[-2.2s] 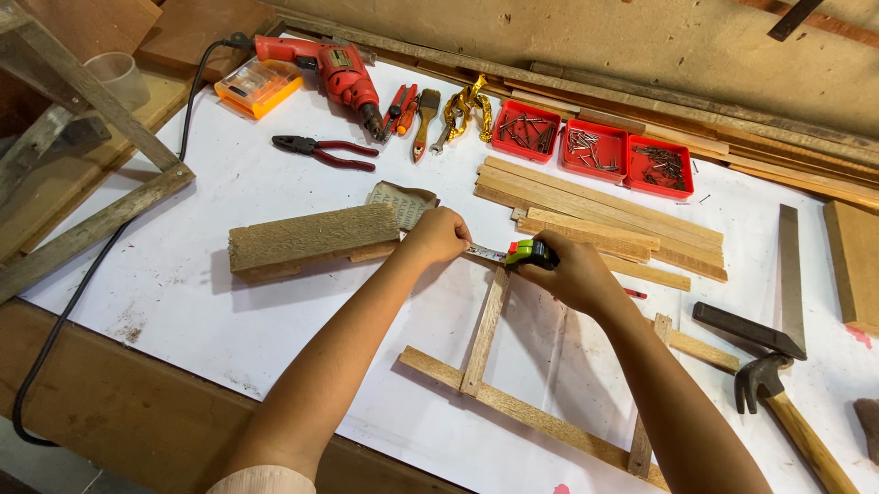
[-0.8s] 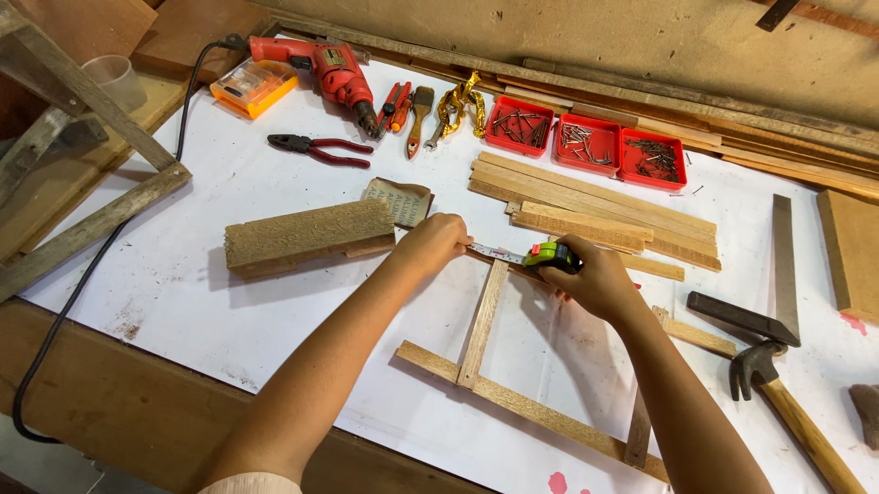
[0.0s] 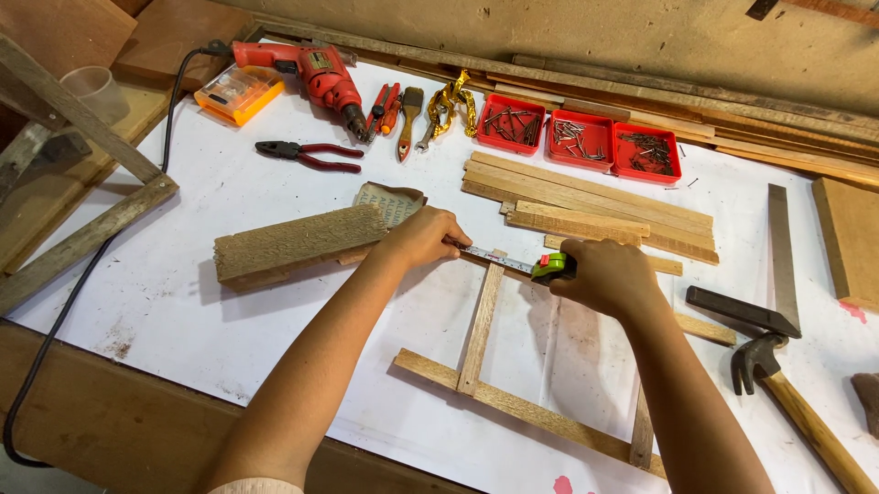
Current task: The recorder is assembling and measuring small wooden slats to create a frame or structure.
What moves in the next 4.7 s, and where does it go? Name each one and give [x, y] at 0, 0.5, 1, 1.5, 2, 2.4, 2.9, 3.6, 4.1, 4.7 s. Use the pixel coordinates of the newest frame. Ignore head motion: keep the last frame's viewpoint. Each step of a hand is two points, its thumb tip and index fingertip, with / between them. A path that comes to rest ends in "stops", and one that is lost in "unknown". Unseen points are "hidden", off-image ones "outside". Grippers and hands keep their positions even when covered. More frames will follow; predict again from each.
green and black tape measure: [555, 268] [528, 258] [538, 260] [528, 264] [524, 263] [526, 258] [536, 267] [534, 270] [527, 270] [527, 268]
left hand: [459, 257]/[468, 241] [457, 258]/[466, 244] [456, 256]/[479, 249] [455, 255]/[478, 253] [460, 257]/[474, 254] [458, 253]/[475, 252] [458, 256]/[475, 253] [460, 258]/[474, 254] [506, 274]/[491, 250] [514, 271]/[508, 260]
right hand: [556, 288]/[568, 263] [526, 278]/[535, 254] [538, 272]/[517, 256] [523, 272]/[514, 267] [522, 271]/[516, 261] [513, 271]/[518, 247] [530, 278]/[523, 268] [530, 281]/[523, 273] [526, 281]/[520, 274] [526, 280]/[516, 271]

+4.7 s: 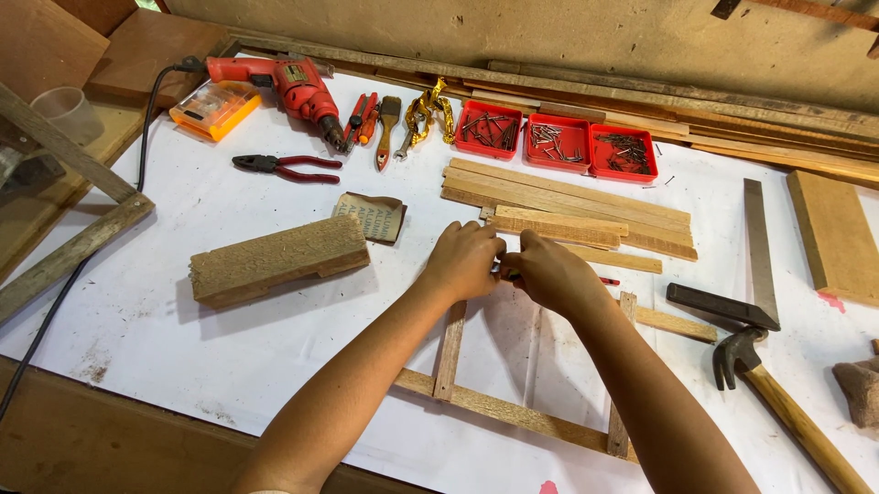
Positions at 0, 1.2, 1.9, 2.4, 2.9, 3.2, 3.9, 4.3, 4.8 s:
green and black tape measure: [510, 272] [519, 235] [529, 240] [537, 276] [537, 276] [522, 268] [517, 266] [528, 278] [535, 271]
red pencil: [608, 281] [608, 281] [608, 281] [591, 263] [577, 249] [499, 274] [495, 277] [532, 270] [557, 245]
right hand: [509, 284]/[500, 275] [512, 247]/[512, 218] [566, 254]/[582, 248] [578, 275]/[579, 267] [583, 253]/[584, 245] [516, 280]/[515, 276] [508, 282]/[509, 278] [529, 272]/[520, 261] [520, 302]/[543, 251]

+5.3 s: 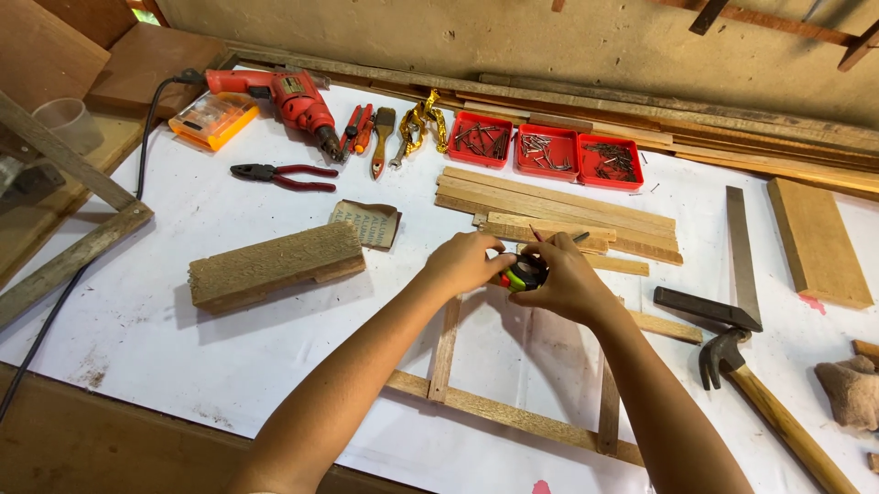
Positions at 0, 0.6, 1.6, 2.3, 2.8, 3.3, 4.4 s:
green and black tape measure: [525, 272] [429, 202] [422, 210] stops
red pencil: [537, 236] [433, 159] [490, 232] [541, 256] [579, 274] stops
metal try square with black handle: [743, 280] [743, 280] [743, 280] [743, 280] [739, 274] [732, 281] [640, 255]
left hand: [510, 263]/[500, 259] [435, 203]/[416, 203] [481, 237]/[474, 228] [615, 287]/[613, 280] [748, 289]/[751, 278] [750, 279]/[737, 267] [659, 260]/[662, 203]
right hand: [516, 301]/[525, 256] [428, 231]/[427, 178] [506, 240]/[504, 226] [634, 292]/[633, 275] [754, 290]/[765, 270] [754, 283]/[764, 261] [666, 267]/[674, 227]

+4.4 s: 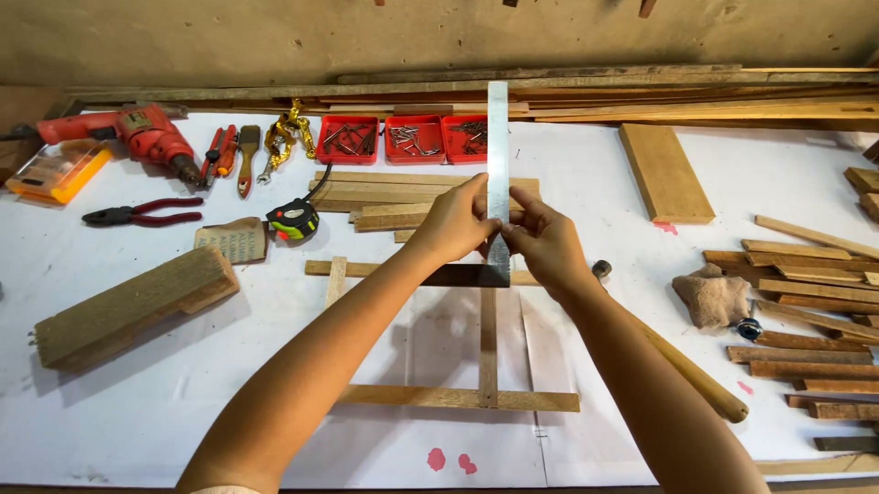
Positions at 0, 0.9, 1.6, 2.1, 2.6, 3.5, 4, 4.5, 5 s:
red pencil: [440, 248] [440, 248] [418, 252] [423, 247] [393, 252] [385, 241] stops
metal try square with black handle: [497, 220] [364, 263] stops
left hand: [500, 220]/[494, 169] [351, 272]/[348, 219] [353, 271]/[371, 238] [354, 272]/[376, 240] [355, 274]/[376, 238] [356, 275]/[380, 241] [363, 276]/[383, 241] stops
right hand: [506, 225]/[510, 188] [388, 252]/[383, 230] [381, 272]/[381, 250] [427, 251]/[429, 240] [388, 258]/[389, 256] [383, 249]/[387, 255] [383, 248]/[389, 253] [387, 245]/[389, 251] [388, 240]/[392, 246]

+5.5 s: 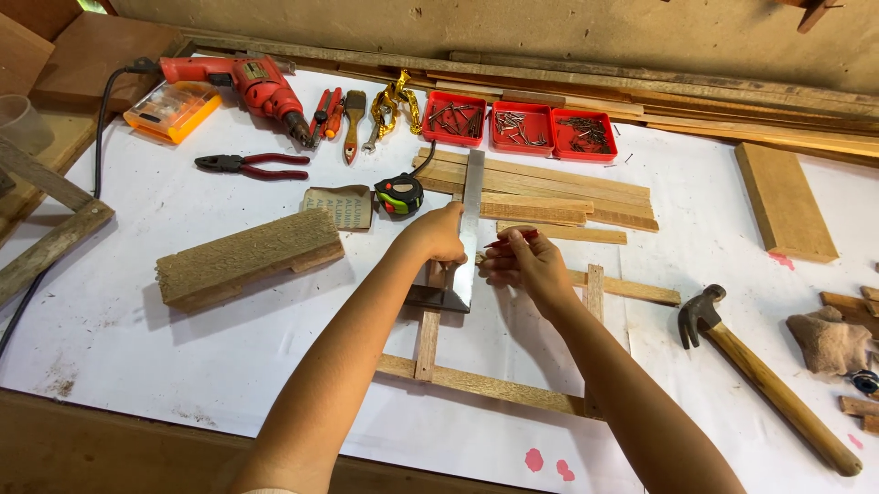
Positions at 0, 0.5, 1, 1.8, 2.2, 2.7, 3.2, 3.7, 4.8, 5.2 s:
red pencil: [512, 239] [498, 278] [460, 306] stops
metal try square with black handle: [467, 251] [464, 223] [510, 212] [763, 229] [759, 236] [762, 236] [745, 240] stops
wooden slat frame: [500, 362] [500, 362] [500, 362] [500, 362] [500, 362] [500, 362] [500, 362] [500, 362] [509, 378] [509, 377]
left hand: [458, 262]/[461, 208] [460, 242]/[452, 178] [506, 227]/[498, 158] [718, 282]/[733, 262] [729, 281]/[739, 265] [731, 281]/[740, 268] [695, 265]/[694, 251] [535, 267]/[532, 255] [448, 261]/[457, 250] [450, 261]/[464, 248]
right hand: [516, 231]/[501, 238] [486, 271]/[496, 279] [512, 253]/[504, 244] [771, 254]/[761, 247] [768, 262]/[764, 252] [773, 271]/[784, 257] [709, 259]/[707, 251] [546, 262]/[541, 255] [475, 271]/[476, 258] [472, 271]/[472, 259]

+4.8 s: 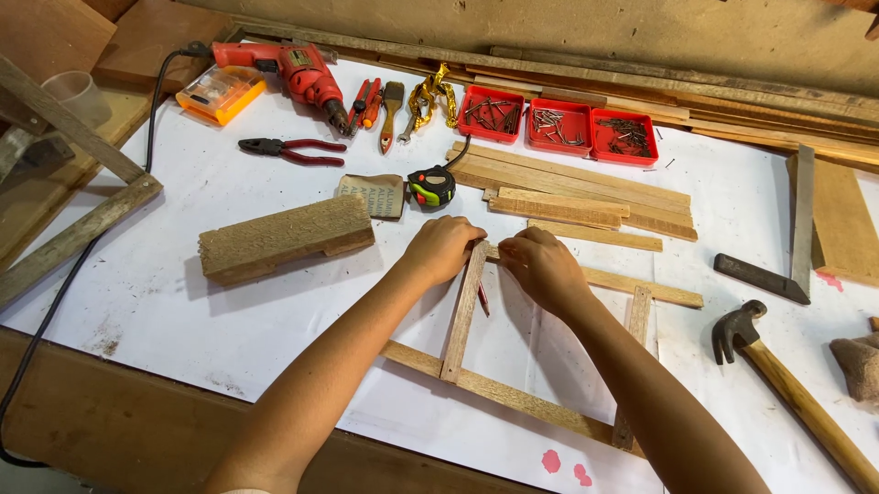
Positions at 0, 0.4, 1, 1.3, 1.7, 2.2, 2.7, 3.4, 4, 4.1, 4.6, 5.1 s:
thick rough wooden block: [286, 237] [286, 237] [286, 237] [286, 237] [286, 237] [315, 229] [336, 224] [442, 206] [565, 250] [573, 250] [573, 253] [579, 255]
wooden slat frame: [529, 373] [530, 373] [530, 377] [530, 378] [531, 375] [527, 378] [527, 378] [527, 378] [527, 378] [527, 378] [530, 394] [530, 396]
left hand: [475, 251]/[484, 241] [477, 251]/[492, 238] [470, 252]/[487, 245] [468, 254]/[484, 245] [467, 253]/[482, 243] [362, 223]/[375, 193] [307, 255]/[293, 197] [422, 238]/[425, 179] [576, 287]/[577, 232] [585, 286]/[585, 234] [502, 252]/[520, 247] [511, 274]/[502, 257]
right hand: [502, 263]/[503, 250] [499, 263]/[499, 251] [496, 261]/[496, 247] [495, 263]/[494, 248] [493, 257]/[493, 241] [388, 233]/[380, 194] [317, 251]/[299, 193] [439, 239]/[435, 174] [600, 288]/[594, 225] [604, 286]/[599, 223] [621, 282]/[618, 225] [628, 286]/[624, 232]

